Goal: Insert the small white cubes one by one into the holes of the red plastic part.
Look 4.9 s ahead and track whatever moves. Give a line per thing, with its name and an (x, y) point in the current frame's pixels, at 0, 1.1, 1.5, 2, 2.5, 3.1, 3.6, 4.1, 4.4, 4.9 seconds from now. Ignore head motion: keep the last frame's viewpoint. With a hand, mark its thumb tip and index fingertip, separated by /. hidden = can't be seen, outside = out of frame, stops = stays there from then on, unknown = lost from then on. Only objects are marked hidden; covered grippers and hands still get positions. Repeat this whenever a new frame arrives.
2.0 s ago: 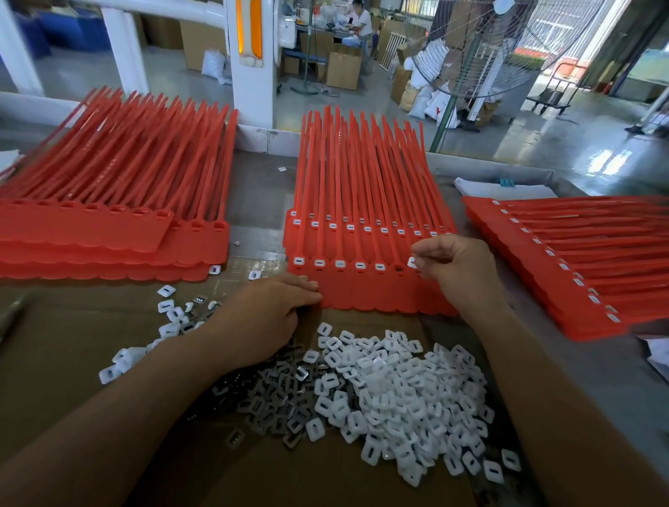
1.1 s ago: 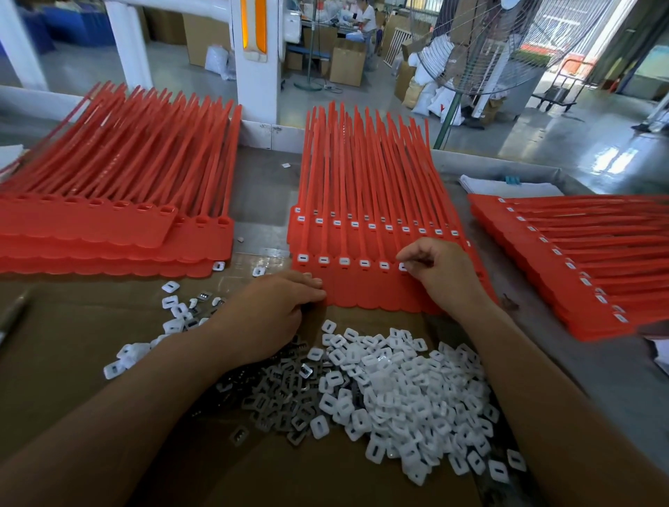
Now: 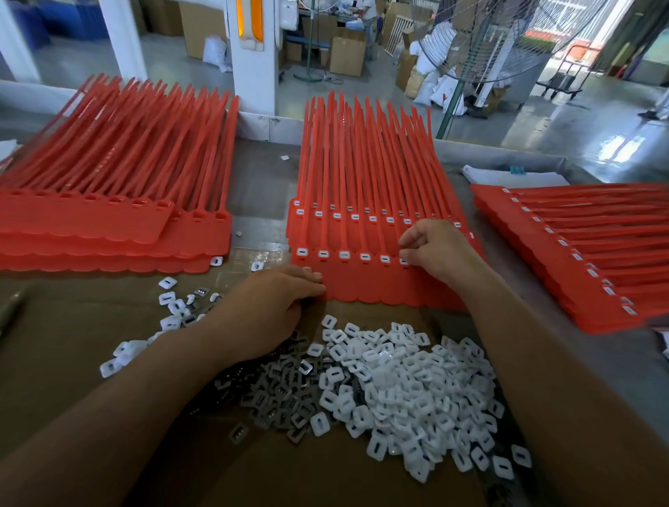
small white plastic insert: hidden hidden (416, 317) (436, 270) (440, 251) (425, 262) stops
right hand: (396, 252)/(396, 244) (403, 325)/(399, 318) (404, 312)/(412, 313) (423, 278)/(429, 263) (438, 250)/(432, 241) (422, 259)/(419, 255) (417, 260)/(419, 256) (418, 263)/(420, 257) (419, 263)/(418, 256) (419, 261)/(425, 251)

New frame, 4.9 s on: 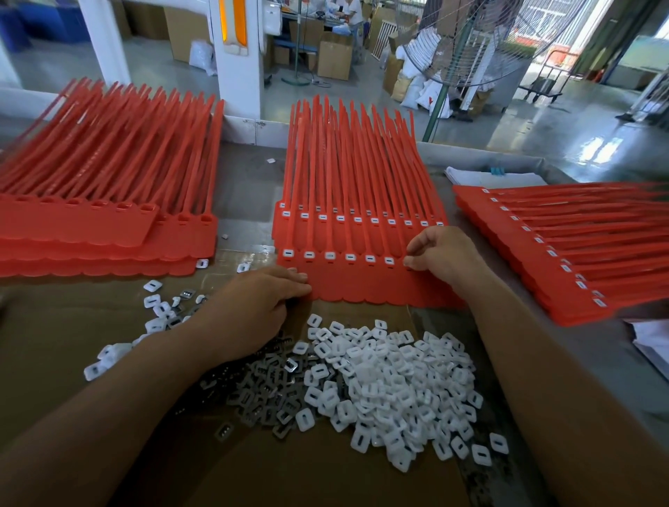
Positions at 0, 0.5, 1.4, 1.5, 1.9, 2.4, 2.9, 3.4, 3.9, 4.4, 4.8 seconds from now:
small white plastic insert: hidden hidden (407, 334) (407, 334) (421, 270) (433, 256) (427, 262) stops
right hand: (401, 261)/(405, 251) (414, 259)/(405, 246) (397, 338)/(402, 326) (396, 335)/(396, 326) (412, 270)/(417, 271) (430, 255)/(428, 248) (423, 262)/(422, 256) (425, 262)/(420, 255) (447, 270)/(415, 253) (455, 280)/(420, 252) (440, 283)/(427, 267)

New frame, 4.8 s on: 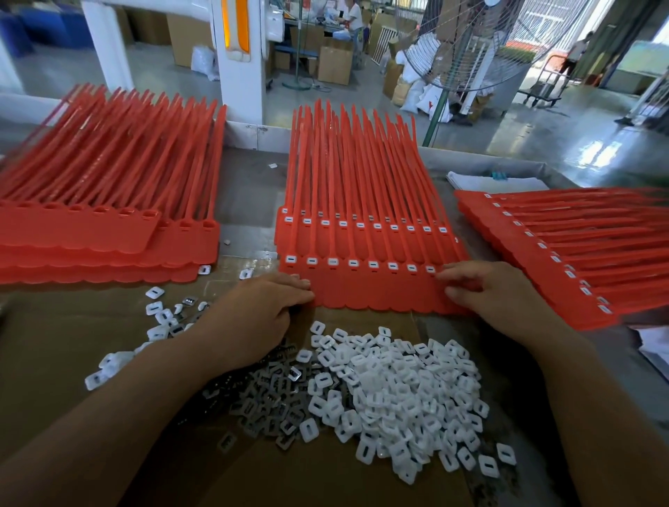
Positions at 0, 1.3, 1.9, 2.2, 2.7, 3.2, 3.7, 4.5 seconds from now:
right hand: (444, 291)/(430, 275) (451, 281)/(450, 267) (451, 267)/(444, 265) (446, 269)/(442, 267) (442, 272)/(444, 263) (444, 270)/(445, 263) (451, 282)/(447, 272) (445, 351)/(442, 338)

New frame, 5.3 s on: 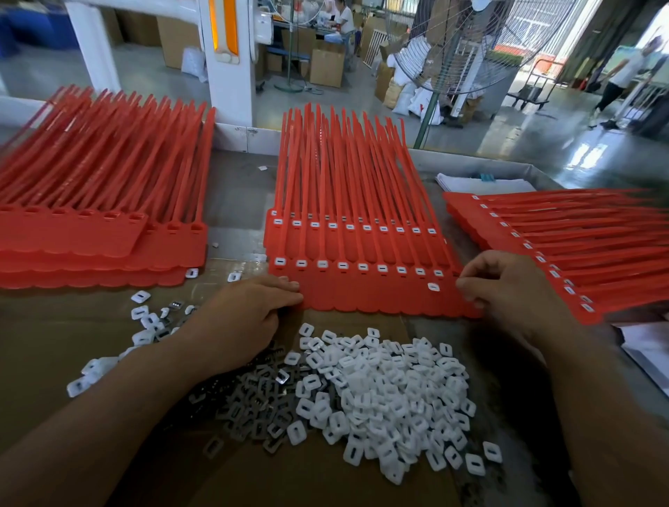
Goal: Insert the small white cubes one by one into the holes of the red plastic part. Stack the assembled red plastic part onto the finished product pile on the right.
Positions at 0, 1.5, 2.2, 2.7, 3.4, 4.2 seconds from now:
small white plastic insert: (434, 286) (461, 271) (455, 275) (454, 276) (454, 276) (465, 260)
left hand: (271, 293)/(311, 271) (270, 295)/(310, 275) (269, 298)/(309, 277) (269, 298)/(309, 276) (271, 297)/(304, 266) (273, 283)/(282, 258)
right hand: (456, 286)/(460, 284) (462, 266)/(457, 261) (451, 274)/(449, 269) (449, 277)/(449, 269) (450, 276)/(459, 279) (452, 293)/(464, 285)

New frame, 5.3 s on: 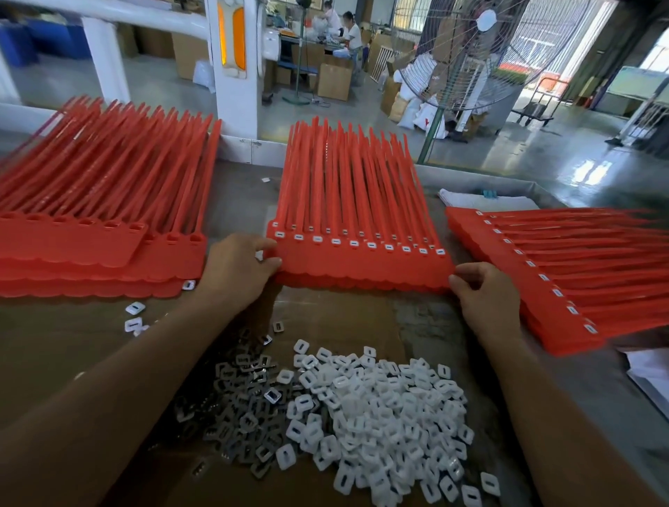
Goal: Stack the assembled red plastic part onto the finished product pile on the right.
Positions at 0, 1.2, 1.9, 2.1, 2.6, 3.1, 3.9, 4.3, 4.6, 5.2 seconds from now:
red plastic seal strip: (62, 203) (40, 205) (57, 139) (90, 191) (122, 213) (159, 222) (325, 204) (363, 230) (367, 250) (369, 251)
left hand: (278, 252)/(274, 236) (134, 250)/(144, 244) (139, 214)/(143, 204) (204, 246)/(200, 246) (214, 221)/(255, 223) (248, 243)/(292, 254) (229, 255)/(232, 236) (256, 278)/(260, 223) (272, 291)/(279, 261) (275, 294)/(282, 278)
right hand: (450, 276)/(452, 269) (429, 284)/(431, 293) (427, 288)/(430, 298) (426, 287)/(429, 297) (381, 260)/(384, 277) (253, 247)/(255, 257) (429, 256)/(424, 252) (453, 288)/(448, 290) (462, 299)/(464, 304) (462, 300)/(474, 281)

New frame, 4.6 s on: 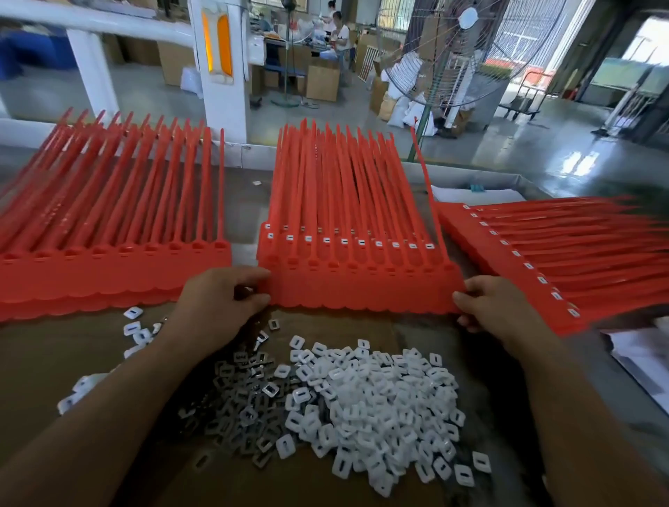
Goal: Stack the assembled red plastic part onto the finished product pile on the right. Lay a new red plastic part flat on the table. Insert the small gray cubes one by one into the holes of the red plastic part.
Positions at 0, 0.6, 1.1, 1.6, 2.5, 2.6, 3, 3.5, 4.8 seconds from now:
small gray metal insert: hidden hidden hidden hidden hidden hidden (276, 319) (287, 266) (277, 279)
left hand: (265, 293)/(271, 263) (269, 296)/(275, 280) (271, 288)/(276, 270) (276, 300)/(297, 283) (257, 300)/(291, 276) (257, 298)/(291, 274) (252, 305)/(297, 290) (259, 302)/(295, 286) (253, 306)/(286, 295)
right hand: (450, 293)/(452, 297) (451, 293)/(461, 275) (457, 282)/(464, 264) (453, 291)/(460, 272) (274, 316)/(259, 310) (272, 322)/(260, 309) (280, 306)/(271, 309) (292, 259)/(282, 263) (283, 271)/(271, 268)

